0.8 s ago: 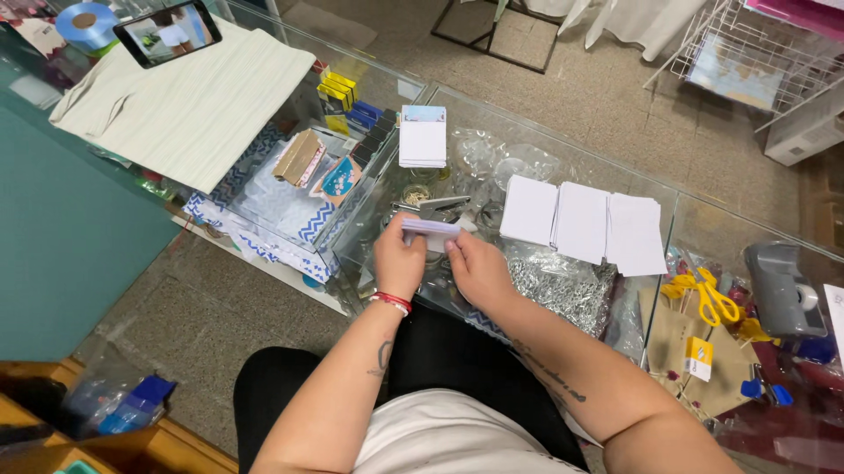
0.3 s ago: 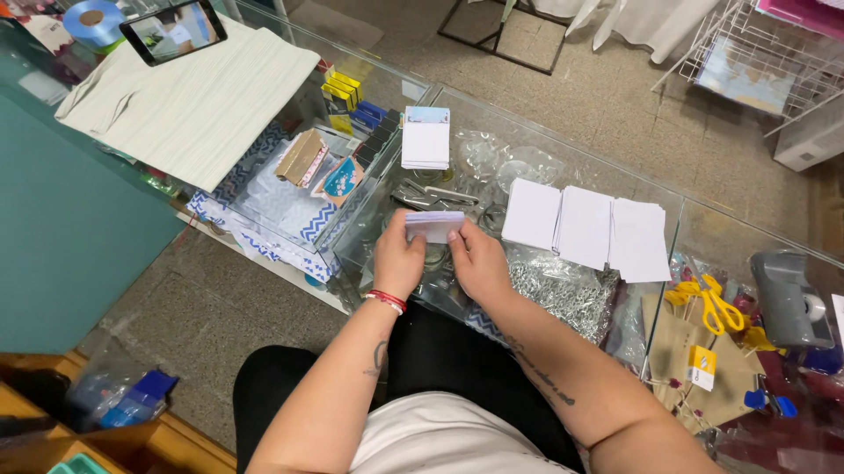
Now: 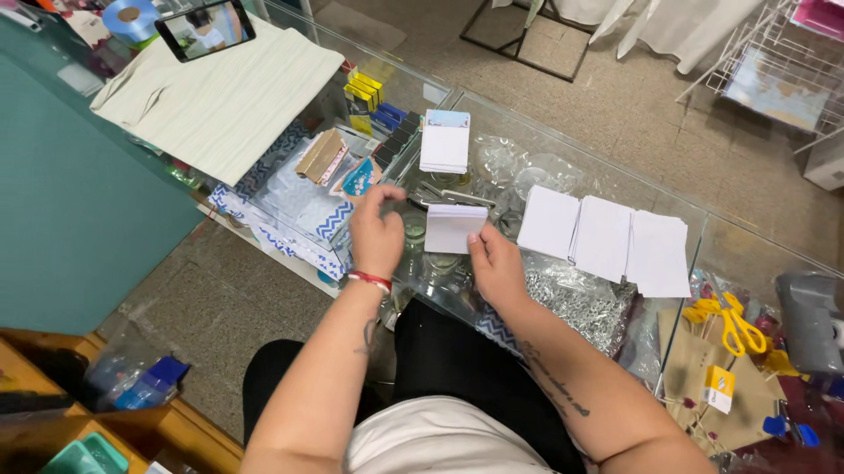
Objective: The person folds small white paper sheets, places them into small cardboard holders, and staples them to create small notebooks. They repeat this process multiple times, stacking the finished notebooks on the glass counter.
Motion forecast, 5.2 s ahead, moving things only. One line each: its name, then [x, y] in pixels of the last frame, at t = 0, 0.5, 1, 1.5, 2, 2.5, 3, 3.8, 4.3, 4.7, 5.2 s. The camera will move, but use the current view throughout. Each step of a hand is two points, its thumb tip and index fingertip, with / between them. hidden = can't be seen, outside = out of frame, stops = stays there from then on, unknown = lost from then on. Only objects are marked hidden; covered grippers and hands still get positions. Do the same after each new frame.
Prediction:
stack of small white paper sheets: [455, 229] [455, 228] [452, 228] [450, 229] [450, 231] [452, 238] [454, 242] [462, 253] [471, 230] [465, 236] [459, 236]
blue and pink cardboard holder: [359, 179] [365, 176] [370, 153] [364, 166] [419, 173] [456, 210] [460, 212] [462, 219] [443, 223] [435, 237] [432, 238]
left hand: [389, 218]/[404, 197] [352, 188]/[348, 178] [353, 160]/[352, 153] [346, 169]/[343, 170] [399, 172]/[400, 162] [439, 207]/[441, 199] [447, 211]/[454, 192] [456, 229]/[448, 223] [452, 221]/[451, 222] [443, 234]/[444, 223] [439, 238]/[443, 228]
right hand: [473, 233]/[467, 241] [479, 235]/[467, 238] [479, 235]/[469, 236] [476, 234]/[465, 233] [476, 236]/[465, 230] [477, 238]/[465, 232] [477, 239]/[464, 231] [479, 241]/[464, 235] [489, 230]/[482, 220] [484, 235]/[483, 219] [481, 244]/[483, 203]

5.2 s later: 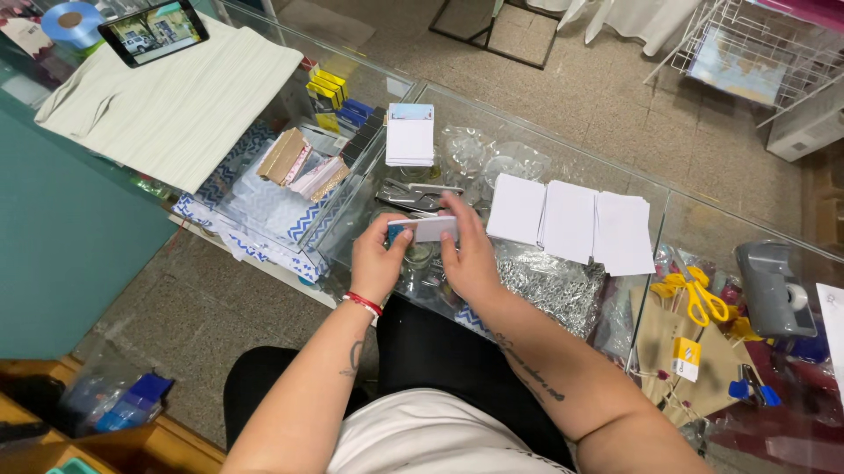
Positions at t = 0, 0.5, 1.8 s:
stack of small white paper sheets: [426, 229] [426, 221] [438, 205]
blue and pink cardboard holder: [400, 233] [397, 230] [434, 235]
left hand: [407, 233]/[410, 222] [404, 222]/[401, 213] [429, 229]/[425, 226]
right hand: [448, 236]/[446, 194] [450, 227]/[447, 208] [445, 228]/[447, 214]

